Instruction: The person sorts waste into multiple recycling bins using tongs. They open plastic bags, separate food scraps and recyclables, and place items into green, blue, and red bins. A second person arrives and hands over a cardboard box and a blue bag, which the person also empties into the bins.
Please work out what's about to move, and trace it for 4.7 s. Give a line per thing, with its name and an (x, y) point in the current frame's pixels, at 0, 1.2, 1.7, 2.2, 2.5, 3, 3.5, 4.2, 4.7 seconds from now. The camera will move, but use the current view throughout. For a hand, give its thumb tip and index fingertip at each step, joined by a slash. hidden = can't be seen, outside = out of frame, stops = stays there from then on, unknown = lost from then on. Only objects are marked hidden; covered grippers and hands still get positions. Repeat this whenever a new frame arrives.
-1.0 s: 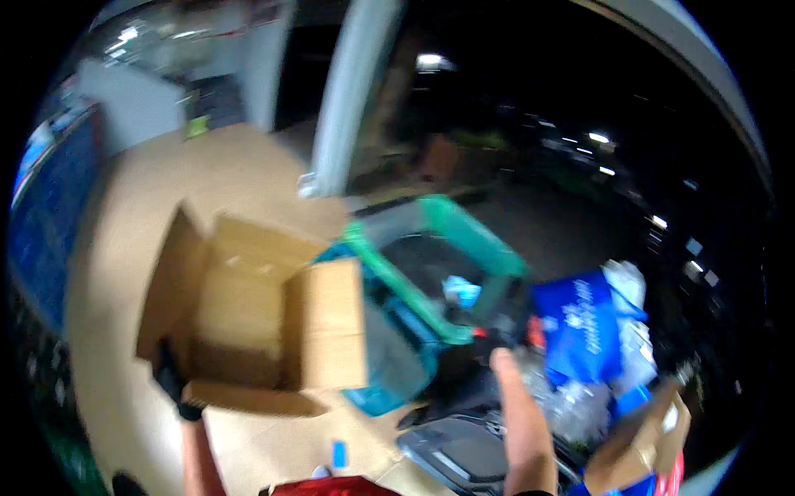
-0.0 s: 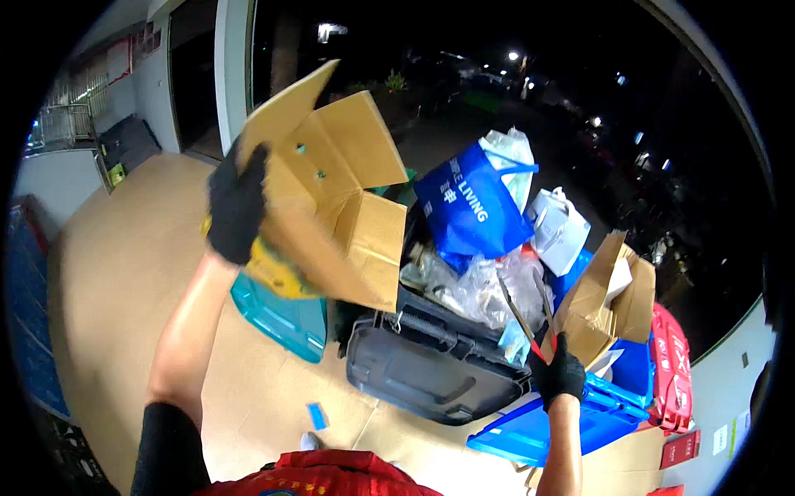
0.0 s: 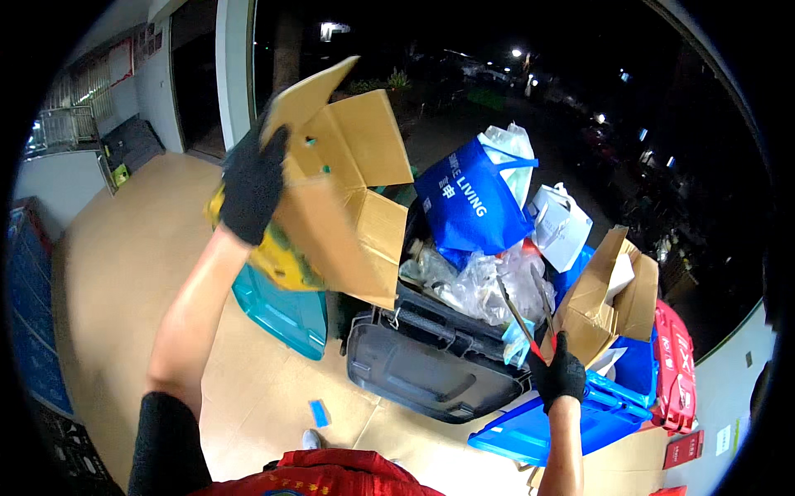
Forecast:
yellow printed cardboard box: (320, 205) (451, 211) (402, 217) (216, 382) (234, 447) (248, 471) (246, 465) (324, 470) outside
red-handled metal tongs: (532, 322) (522, 308) (522, 309) (399, 423) (353, 432) (331, 420) (338, 410) (507, 418) outside
small blue wrapper: (319, 413) (319, 413) (319, 413) (319, 413) (319, 413) (319, 402) (305, 374) hidden hidden
light blue printed food packet: (518, 341) (512, 288) (501, 284) stops
left hand: (288, 137)/(285, 124) (493, 125)/(497, 94) (412, 111)/(420, 85) (149, 378)/(148, 374) (195, 457)/(192, 452) (220, 492)/(216, 491) (211, 476)/(209, 470) (277, 455)/(276, 446) outside
right hand: (535, 358)/(561, 337) (516, 344)/(542, 327) (517, 352)/(544, 329) (424, 457)/(432, 434) (364, 447)/(377, 442) (332, 429)/(344, 429) (354, 436)/(359, 418) (494, 460)/(521, 435) outside

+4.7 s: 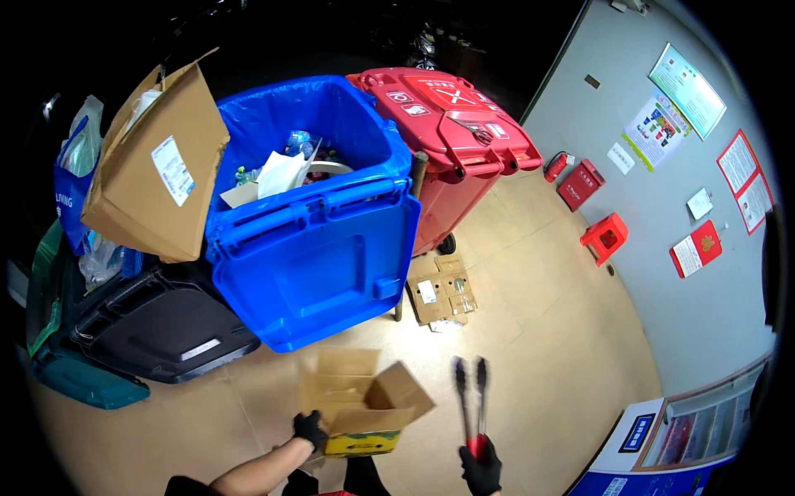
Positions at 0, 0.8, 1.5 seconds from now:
yellow printed cardboard box: (360, 407) (447, 301) hidden
red-handled metal tongs: (472, 407) (415, 348) (340, 265)
left hand: (318, 409)/(316, 411) (194, 270)/(186, 239) (125, 158)/(126, 160)
right hand: (461, 452)/(477, 439) (490, 391)/(501, 377) (346, 358)/(356, 341)

